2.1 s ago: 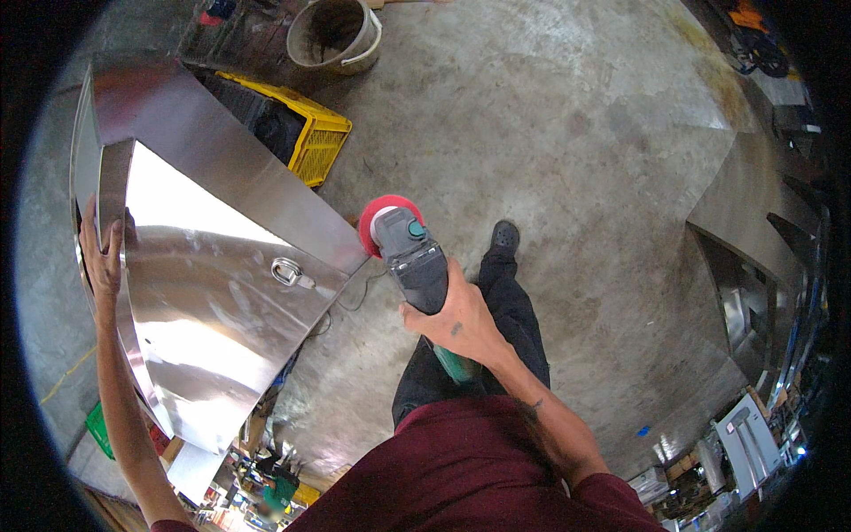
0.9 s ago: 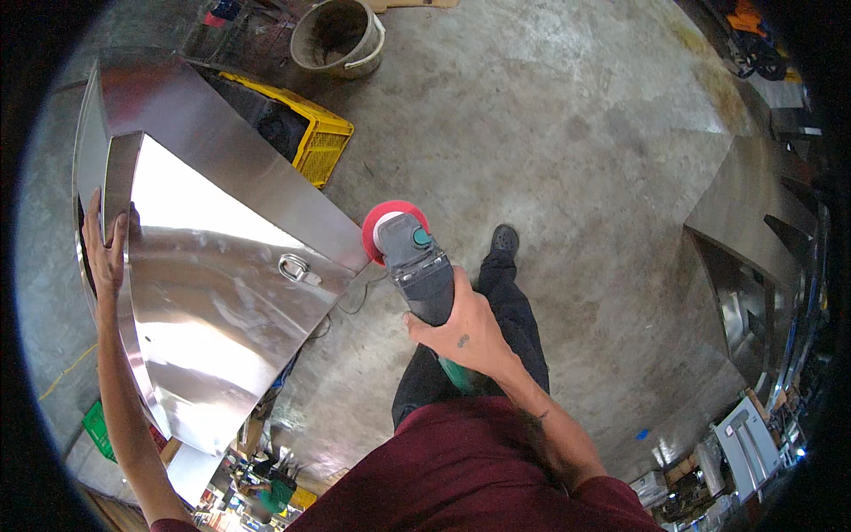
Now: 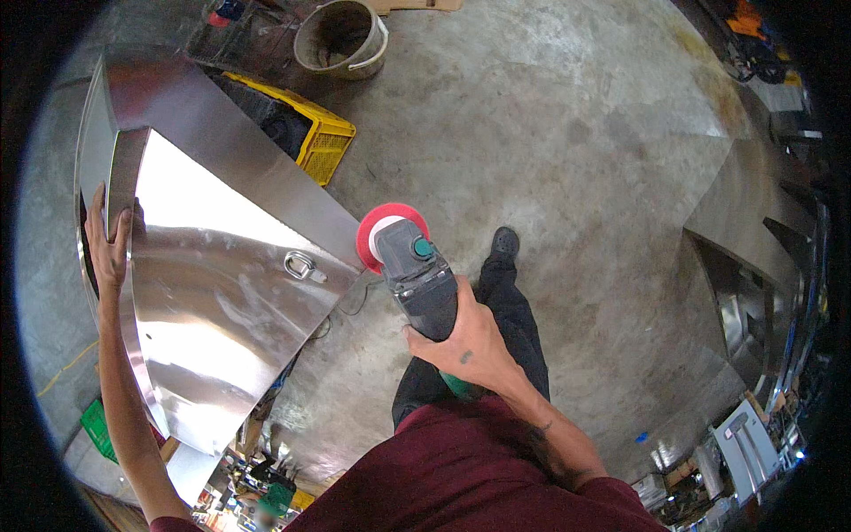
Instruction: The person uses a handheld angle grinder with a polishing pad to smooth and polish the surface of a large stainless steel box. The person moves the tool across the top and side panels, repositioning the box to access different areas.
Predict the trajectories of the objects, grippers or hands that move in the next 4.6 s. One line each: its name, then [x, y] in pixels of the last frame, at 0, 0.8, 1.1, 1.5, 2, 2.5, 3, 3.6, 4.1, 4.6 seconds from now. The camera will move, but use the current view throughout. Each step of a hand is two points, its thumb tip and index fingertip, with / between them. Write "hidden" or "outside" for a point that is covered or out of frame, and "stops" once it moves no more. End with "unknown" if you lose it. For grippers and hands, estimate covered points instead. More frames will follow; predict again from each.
angle grinder with red polishing pad: [425, 290] [424, 293] [424, 293] [435, 281] [419, 292] [420, 284] [418, 291] [429, 262] [446, 264] [424, 296]
right hand: [407, 335]/[440, 283] [409, 338]/[440, 285] [408, 337]/[438, 283] [415, 322]/[446, 275] [406, 336]/[436, 283] [405, 331]/[437, 279] [403, 337]/[435, 283] [417, 293]/[443, 260] [428, 297]/[455, 264] [415, 334]/[440, 278]

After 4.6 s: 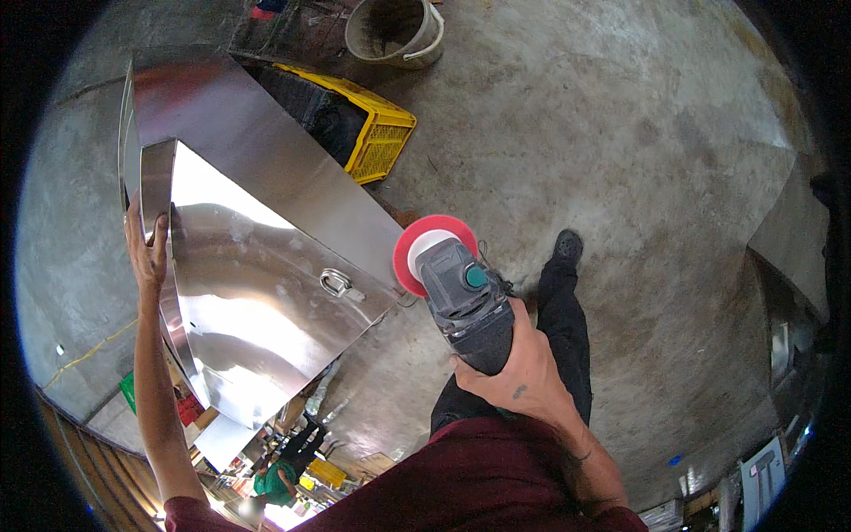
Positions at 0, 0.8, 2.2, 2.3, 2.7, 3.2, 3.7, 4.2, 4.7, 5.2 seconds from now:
angle grinder with red polishing pad: [472, 319] [476, 292] [477, 286] [473, 295] [478, 286] [474, 291] [469, 308] [518, 284] [533, 326] [544, 332]
right hand: [457, 361]/[491, 300] [460, 334]/[494, 287] [460, 327]/[494, 282] [455, 339]/[489, 289] [458, 325]/[491, 280] [454, 331]/[488, 285] [448, 346]/[484, 294] [499, 296]/[520, 277] [513, 332]/[531, 316] [526, 338]/[541, 322]

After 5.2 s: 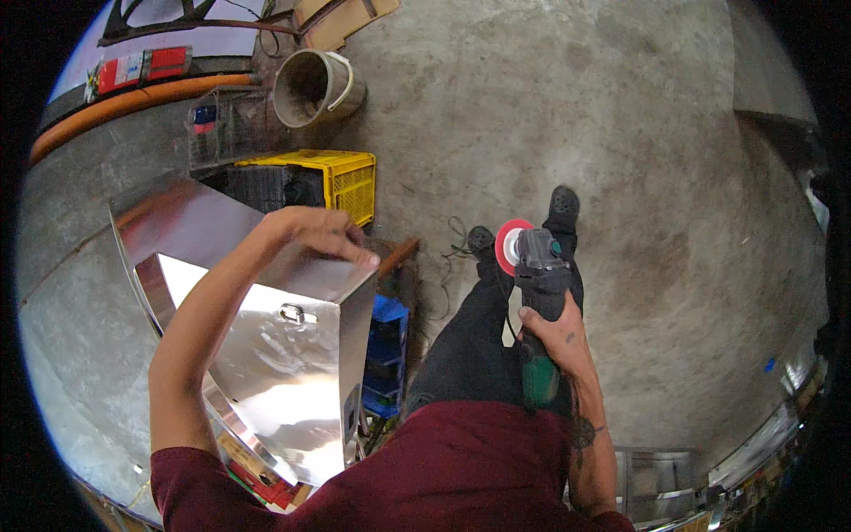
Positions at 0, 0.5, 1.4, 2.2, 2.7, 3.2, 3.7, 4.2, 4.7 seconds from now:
angle grinder with red polishing pad: [541, 295] [530, 304] [441, 323] [411, 327] [414, 325] [413, 328] [411, 331] [412, 329] [425, 312]
left hand: [368, 263]/[355, 244] [380, 311]/[368, 307] [159, 276]/[135, 257] [161, 278]/[142, 252] stops
right hand: [521, 310]/[537, 287] [505, 321]/[524, 296] [416, 339]/[444, 309] [382, 353]/[403, 315] [385, 346]/[410, 306] [384, 349]/[412, 311] [381, 354]/[413, 313] [383, 350]/[415, 313] [397, 324]/[429, 295]

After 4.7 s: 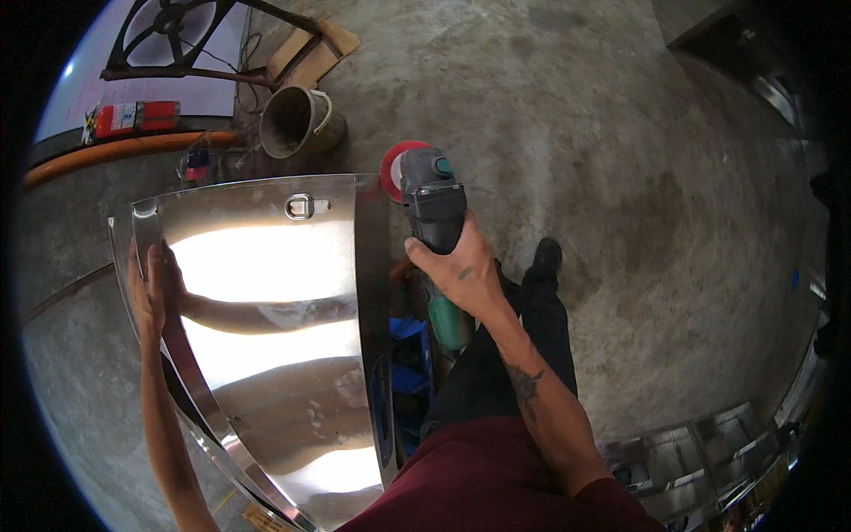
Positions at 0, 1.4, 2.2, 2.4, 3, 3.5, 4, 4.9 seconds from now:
right hand: [408, 244]/[437, 218] [413, 243]/[434, 222] [417, 239]/[436, 220] [413, 241]/[434, 218] [415, 242]/[438, 218] [394, 264]/[422, 221] [412, 241]/[436, 214] [408, 245]/[433, 211]

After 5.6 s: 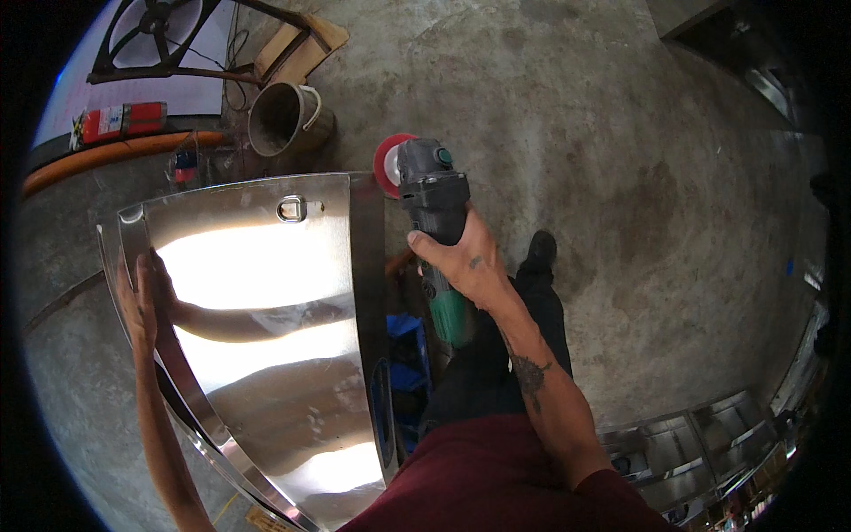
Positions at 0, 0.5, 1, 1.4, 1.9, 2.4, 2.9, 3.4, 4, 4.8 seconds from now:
angle grinder with red polishing pad: [437, 222] [445, 221] [467, 219] [472, 216] [472, 204] [454, 218] [403, 231] [422, 238] [390, 203] [368, 240]
left hand: [143, 265]/[125, 244] [145, 262]/[124, 247] [313, 233]/[292, 175] [332, 246]/[324, 210] [363, 286]/[350, 246] [435, 331]/[422, 317] [457, 412]/[449, 408] [455, 393]/[449, 389] [470, 357]/[456, 301] [141, 266]/[130, 251]
right hand: [412, 239]/[430, 216] [421, 233]/[438, 210] [452, 220]/[466, 203] [455, 229]/[472, 204] [451, 219]/[474, 195] [438, 240]/[450, 213] [389, 251]/[405, 223] [408, 259]/[424, 231] [348, 243]/[393, 182] [333, 266]/[384, 170]

